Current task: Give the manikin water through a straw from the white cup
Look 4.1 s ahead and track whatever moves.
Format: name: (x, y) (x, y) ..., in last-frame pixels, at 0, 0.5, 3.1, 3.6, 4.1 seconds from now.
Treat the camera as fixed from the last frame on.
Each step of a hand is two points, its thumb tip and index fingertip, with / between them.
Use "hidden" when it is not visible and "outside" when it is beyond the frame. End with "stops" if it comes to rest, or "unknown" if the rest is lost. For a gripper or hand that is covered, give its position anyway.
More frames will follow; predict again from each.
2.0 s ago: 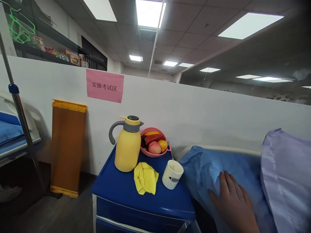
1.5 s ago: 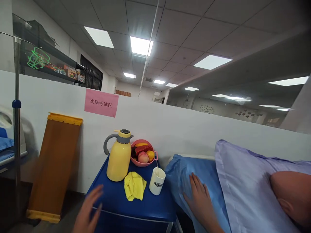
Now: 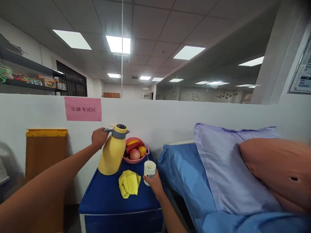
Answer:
yellow thermos jug: (113, 151) (119, 159) (125, 143) (127, 144) (129, 149)
left hand: (108, 131)/(107, 135) (132, 135)/(127, 137) (152, 143)/(151, 145) (154, 145)/(153, 144) (149, 141)/(148, 141)

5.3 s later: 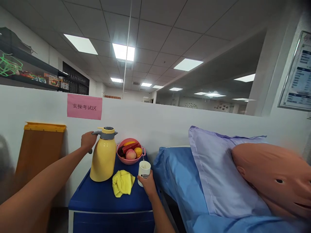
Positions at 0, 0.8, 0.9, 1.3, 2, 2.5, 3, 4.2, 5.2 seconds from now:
white cup with straw: (144, 173) (144, 174) (144, 176) (148, 173) (264, 219) outside outside outside outside
yellow cloth: (123, 183) (123, 183) (123, 183) (123, 183) (161, 182) (274, 216) (294, 231) (281, 231) (281, 232)
left hand: (97, 133)/(96, 138) (94, 137)/(93, 141) (91, 142)/(91, 138) (114, 193)/(122, 178) (160, 176)/(159, 175) (261, 201)/(253, 194) (281, 215)/(275, 211) (273, 221)/(262, 210) (273, 222)/(265, 213)
right hand: (139, 176)/(145, 169) (139, 177)/(145, 170) (140, 176)/(145, 171) (143, 172)/(147, 168) (253, 220)/(246, 201) outside outside outside outside

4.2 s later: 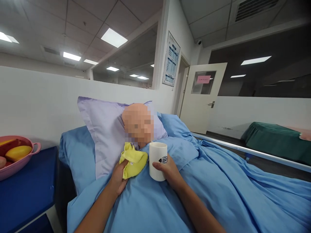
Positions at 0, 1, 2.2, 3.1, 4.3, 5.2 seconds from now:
white cup with straw: (158, 161) (159, 162) (158, 163) (166, 158) (169, 157) (169, 157)
yellow cloth: (133, 161) (133, 162) (133, 162) (129, 149) (154, 137) (158, 140)
left hand: (131, 157)/(132, 152) (130, 158)/(132, 153) (130, 158)/(132, 153) (131, 147)/(126, 142) (157, 145)/(160, 144) (156, 144)/(163, 141)
right hand: (152, 162)/(153, 152) (156, 161)/(152, 155) (155, 164)/(151, 156) (162, 157)/(159, 151) (167, 152)/(164, 145) (170, 153)/(164, 144)

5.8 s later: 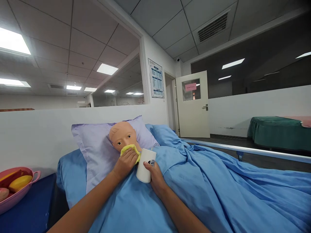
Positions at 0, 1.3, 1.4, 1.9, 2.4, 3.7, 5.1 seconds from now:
white cup with straw: (146, 166) (147, 166) (147, 165) (147, 165) (147, 166) (142, 170) (140, 174)
yellow cloth: (130, 152) (133, 155) (137, 151) (131, 156) (140, 148) (121, 178) (121, 179)
left hand: (137, 158)/(140, 156) (137, 159)/(140, 157) (139, 153)/(142, 150) (136, 162)/(138, 159) (140, 150)/(145, 147) (118, 175)/(121, 170) (118, 175)/(121, 170)
right hand: (144, 161)/(143, 156) (145, 161)/(144, 157) (145, 161)/(144, 156) (145, 160)/(144, 156) (145, 160)/(145, 155) (138, 170)/(138, 165) (134, 172)/(136, 167)

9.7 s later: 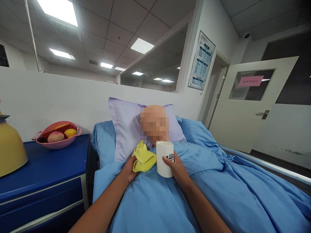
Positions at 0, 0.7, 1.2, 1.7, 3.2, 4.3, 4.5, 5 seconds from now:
white cup with straw: (165, 159) (165, 159) (170, 159) (173, 157) (176, 158) stops
yellow cloth: (143, 158) (144, 158) (143, 152) (167, 124) (167, 137) (160, 135) (158, 139) (166, 140)
left hand: (142, 153)/(146, 151) (142, 153)/(146, 151) (140, 147)/(139, 144) (165, 128)/(166, 120) (170, 140)/(175, 141) (168, 144)/(171, 141) (164, 149)/(167, 147) (168, 143)/(174, 140)
right hand: (162, 156)/(162, 151) (162, 156)/(162, 150) (167, 155)/(167, 150) (171, 154)/(172, 150) (173, 153)/(175, 148) stops

